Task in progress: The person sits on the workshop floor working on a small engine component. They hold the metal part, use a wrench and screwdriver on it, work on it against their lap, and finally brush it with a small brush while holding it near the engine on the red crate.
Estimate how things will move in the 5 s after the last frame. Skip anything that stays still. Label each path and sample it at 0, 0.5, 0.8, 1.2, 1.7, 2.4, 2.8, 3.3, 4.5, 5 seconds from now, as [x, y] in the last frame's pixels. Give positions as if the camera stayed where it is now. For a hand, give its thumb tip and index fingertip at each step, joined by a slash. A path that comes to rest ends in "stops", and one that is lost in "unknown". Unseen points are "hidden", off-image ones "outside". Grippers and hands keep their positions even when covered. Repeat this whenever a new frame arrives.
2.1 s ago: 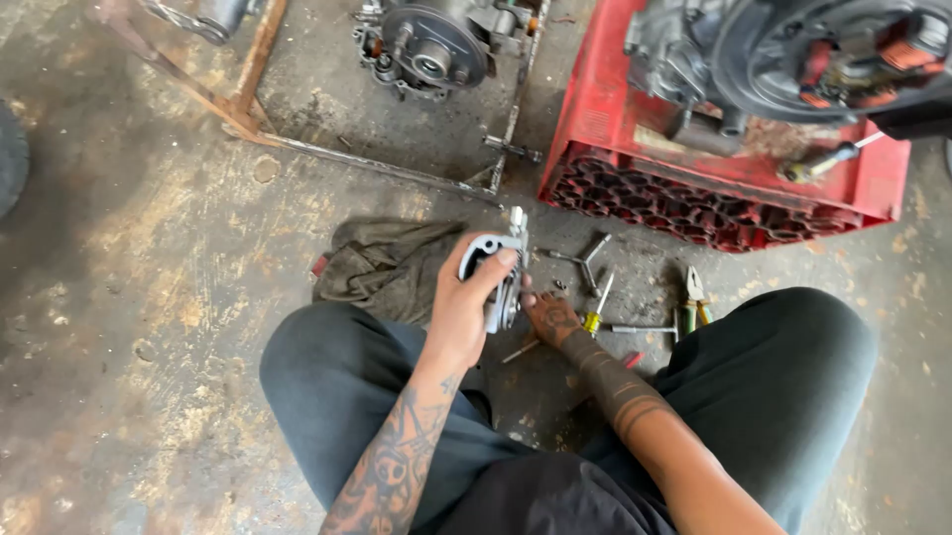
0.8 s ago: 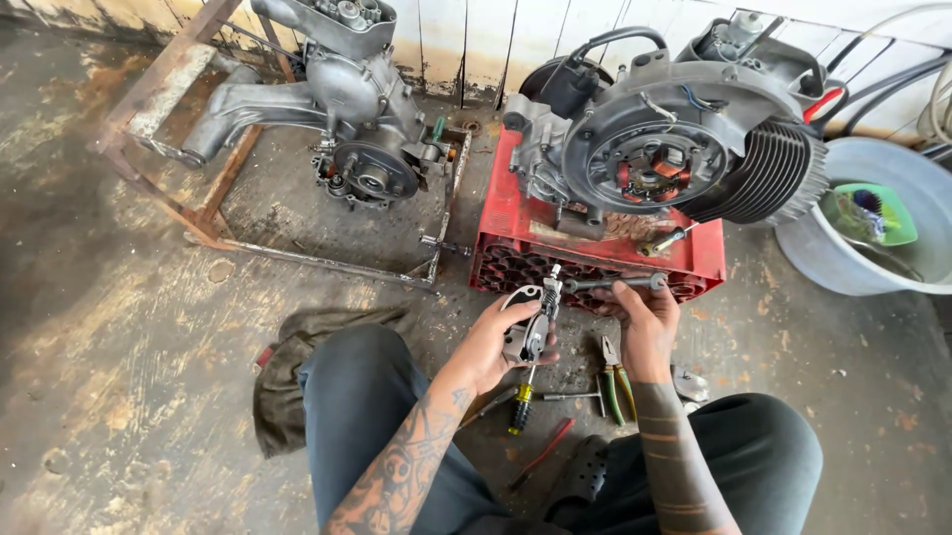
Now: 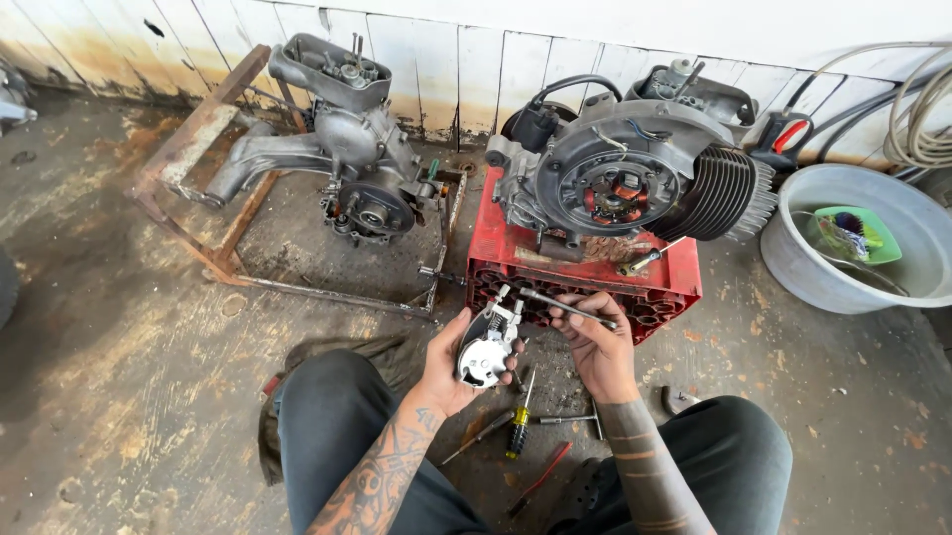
silver metal gear selector housing: [488, 346] [491, 351] [491, 351] [492, 348] [511, 376] [492, 350] [488, 356] [492, 362] [494, 344] [492, 349]
steel combination wrench: [568, 308] [563, 314] [563, 315] [559, 326] [568, 319] [574, 309] [558, 318] [555, 322] [613, 292] [566, 306]
left hand: [464, 304]/[511, 323] [468, 309]/[513, 327] [471, 308]/[514, 327] [485, 316]/[515, 320] [530, 388]/[529, 360] [468, 312]/[517, 329] [464, 316]/[515, 328] [468, 317]/[521, 325] [509, 337]/[512, 327] [482, 321]/[516, 333]
right hand: [574, 316]/[582, 309] [565, 322]/[578, 317] [563, 322]/[577, 318] [553, 329]/[564, 330] [556, 337]/[557, 323] [589, 316]/[598, 309] [569, 324]/[577, 311] [569, 327]/[576, 315] [633, 286]/[634, 288] [585, 312]/[588, 307]

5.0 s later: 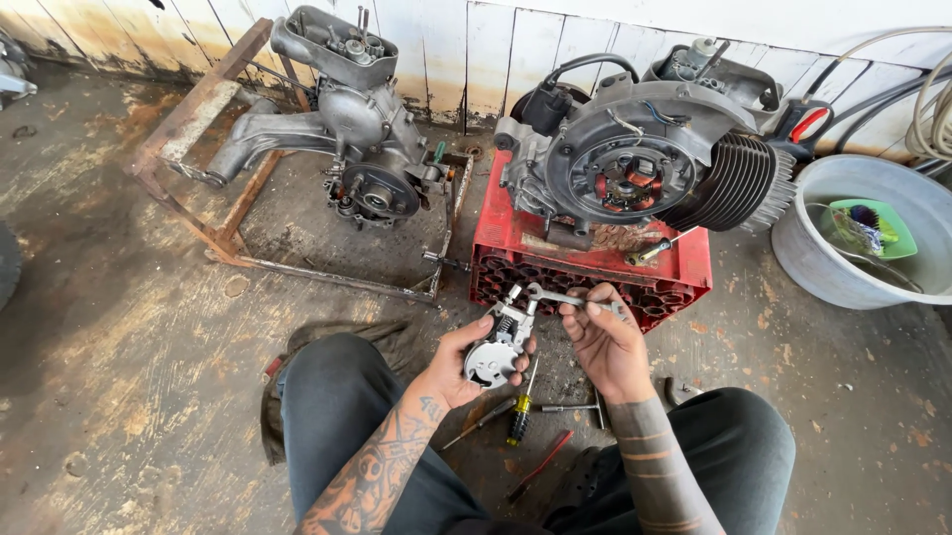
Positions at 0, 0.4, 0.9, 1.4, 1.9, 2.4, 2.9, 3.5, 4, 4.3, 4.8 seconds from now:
silver metal gear selector housing: [498, 343] [499, 349] [499, 348] [516, 358] [504, 338] [491, 333] [500, 338] [547, 372] [499, 331] stops
steel combination wrench: [574, 300] [589, 307] [576, 326] [574, 342] [603, 313] [570, 321] [573, 319] [577, 311] [600, 305] [588, 312] [583, 310]
left hand: [488, 315]/[523, 327] [490, 318]/[525, 330] [491, 319]/[523, 328] [535, 365]/[526, 345] [523, 327]/[521, 318] [485, 302]/[506, 312] [503, 315]/[515, 314] [550, 402]/[547, 366] [509, 317]/[510, 308] stops
right hand: [594, 307]/[596, 301] [601, 316]/[612, 313] [576, 334]/[588, 341] [550, 338]/[552, 327] [601, 319]/[612, 320] [571, 328]/[580, 327] [569, 323]/[578, 322] [556, 318]/[559, 315] [605, 310]/[608, 300] [590, 317]/[592, 312] [586, 316]/[590, 312]

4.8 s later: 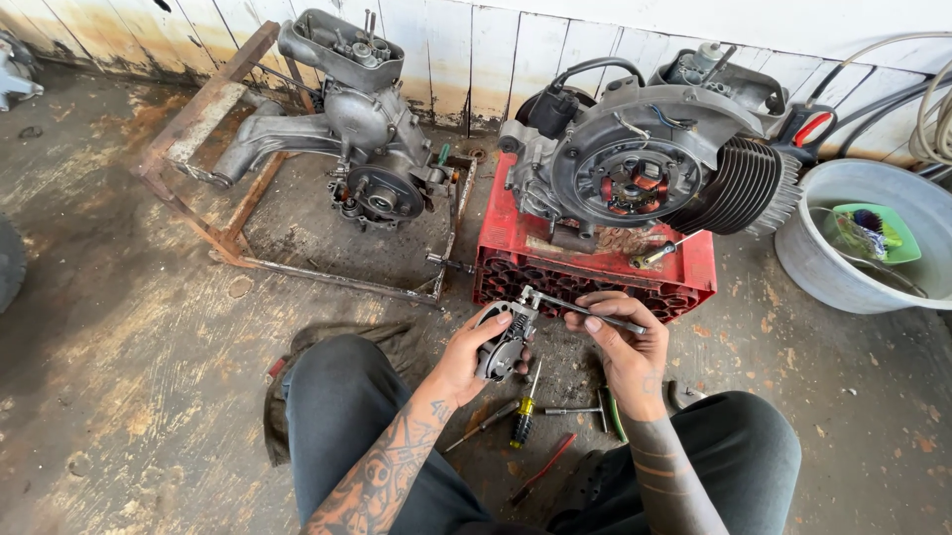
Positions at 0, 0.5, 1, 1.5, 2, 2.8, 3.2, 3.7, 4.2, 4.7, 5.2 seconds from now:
silver metal gear selector housing: [506, 337] [508, 346] [531, 369] [508, 339] [502, 338] [540, 367] [504, 335] stops
steel combination wrench: [588, 312] [570, 311] [549, 330] [615, 306] [579, 311] [576, 315] [593, 313] [588, 317] [573, 333] [619, 305] [583, 308]
left hand: [507, 315]/[517, 313] [504, 309]/[530, 326] [547, 394]/[536, 359] [519, 325]/[524, 318] [501, 311]/[513, 320] [542, 383]/[534, 358] [518, 319]/[517, 315] [514, 316]/[520, 316] [524, 340]/[507, 325] [526, 335]/[515, 322] [508, 319]/[515, 315]
right hand: [591, 317]/[595, 314] [576, 316]/[580, 312] [534, 340]/[538, 324] [627, 306]/[638, 304] [589, 315]/[601, 315] [556, 318]/[562, 314] [597, 313]/[607, 316] [594, 319]/[605, 322] [558, 329]/[568, 327] [636, 299]/[629, 295] [616, 310]/[608, 309]

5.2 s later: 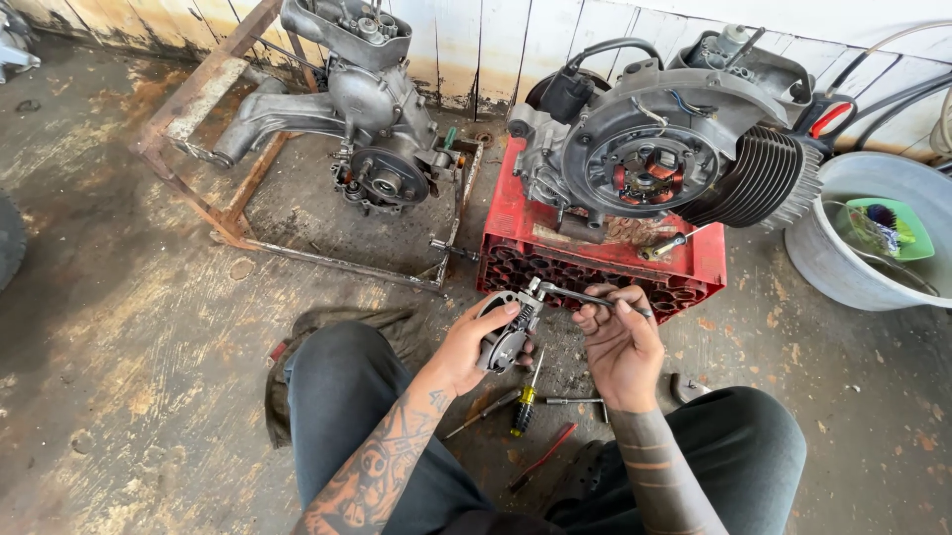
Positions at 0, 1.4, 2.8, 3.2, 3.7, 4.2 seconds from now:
steel combination wrench: [592, 299] [613, 297] [556, 349] [634, 299] [588, 308] [558, 344]
left hand: [515, 307]/[522, 304] [520, 316]/[512, 299] [532, 350]/[525, 320] [531, 319]/[516, 303] [543, 329]/[531, 317] [541, 348]/[525, 319]
right hand: [626, 301]/[617, 300] [646, 299]/[640, 296] [536, 347]/[539, 326] [659, 300]/[661, 291] [613, 309]/[611, 296] [542, 335]/[540, 327]

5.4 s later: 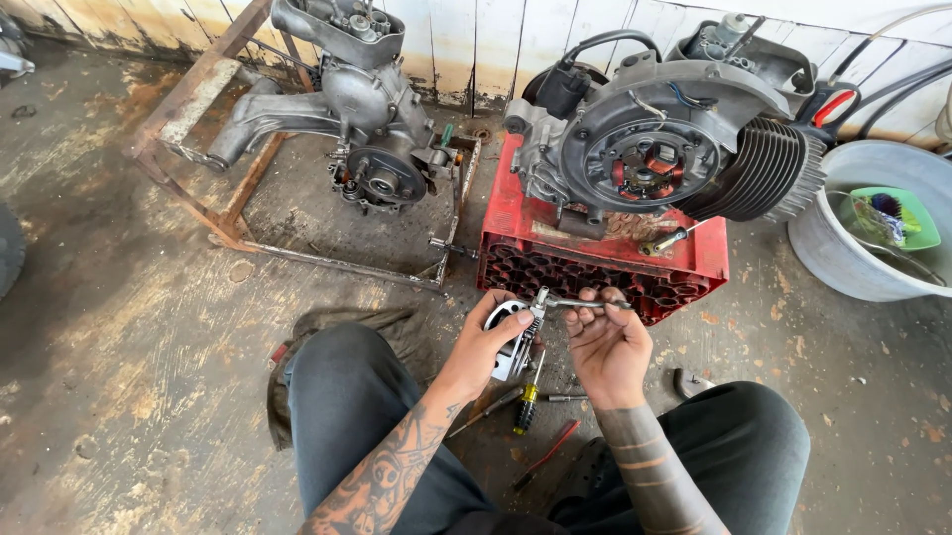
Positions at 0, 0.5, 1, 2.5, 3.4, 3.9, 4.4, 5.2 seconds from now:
silver metal gear selector housing: [515, 334] [508, 326] [508, 327] [491, 304] [490, 304] [501, 324] [510, 336] [518, 328]
steel combination wrench: [586, 303] [597, 306] [597, 311] [581, 315] [569, 335] [580, 309] [590, 306] [586, 321]
left hand: [528, 317]/[521, 309] [535, 317]/[512, 304] [534, 317]/[511, 305] [524, 310]/[483, 289] [516, 312]/[477, 289] [517, 316]/[504, 301] [527, 325]/[521, 307] [545, 346]/[521, 309]
right hand: [612, 305]/[615, 297] [609, 306]/[626, 303] [602, 307]/[625, 312] [596, 322]/[613, 322] [568, 350]/[584, 345] [611, 308]/[618, 303] [623, 298]/[624, 292] [562, 334]/[555, 320]

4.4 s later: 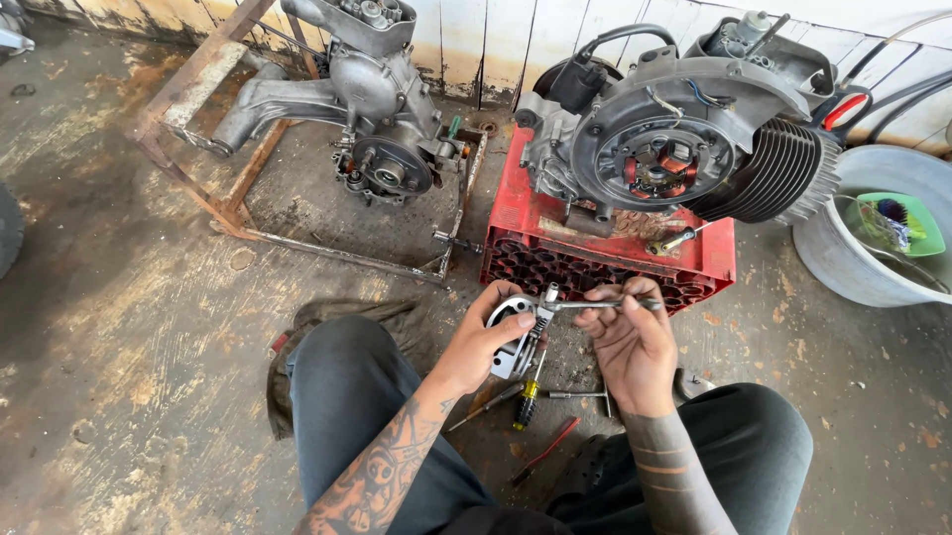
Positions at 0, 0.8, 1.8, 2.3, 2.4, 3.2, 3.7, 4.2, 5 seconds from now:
silver metal gear selector housing: [519, 333] [527, 325] [528, 334] [532, 339] [532, 339] [530, 336] [529, 333] [534, 331] [557, 307]
steel combination wrench: [601, 305] [597, 320] [594, 336] [590, 339] [590, 339] [601, 338] [608, 334] [605, 326] [695, 289]
left hand: [537, 322]/[530, 303] [554, 344]/[530, 306] [539, 350]/[527, 317] [541, 356]/[531, 321] [541, 357]/[531, 321] [542, 354]/[528, 317] [539, 355]/[525, 315] [549, 357]/[532, 315] [595, 307]/[559, 276]
right hand: [635, 297]/[636, 291] [573, 332]/[565, 318] [569, 358]/[564, 341] [568, 355]/[567, 347] [565, 358]/[567, 349] [575, 348]/[574, 341] [583, 346]/[570, 329] [573, 335]/[581, 336] [651, 275]/[639, 267]

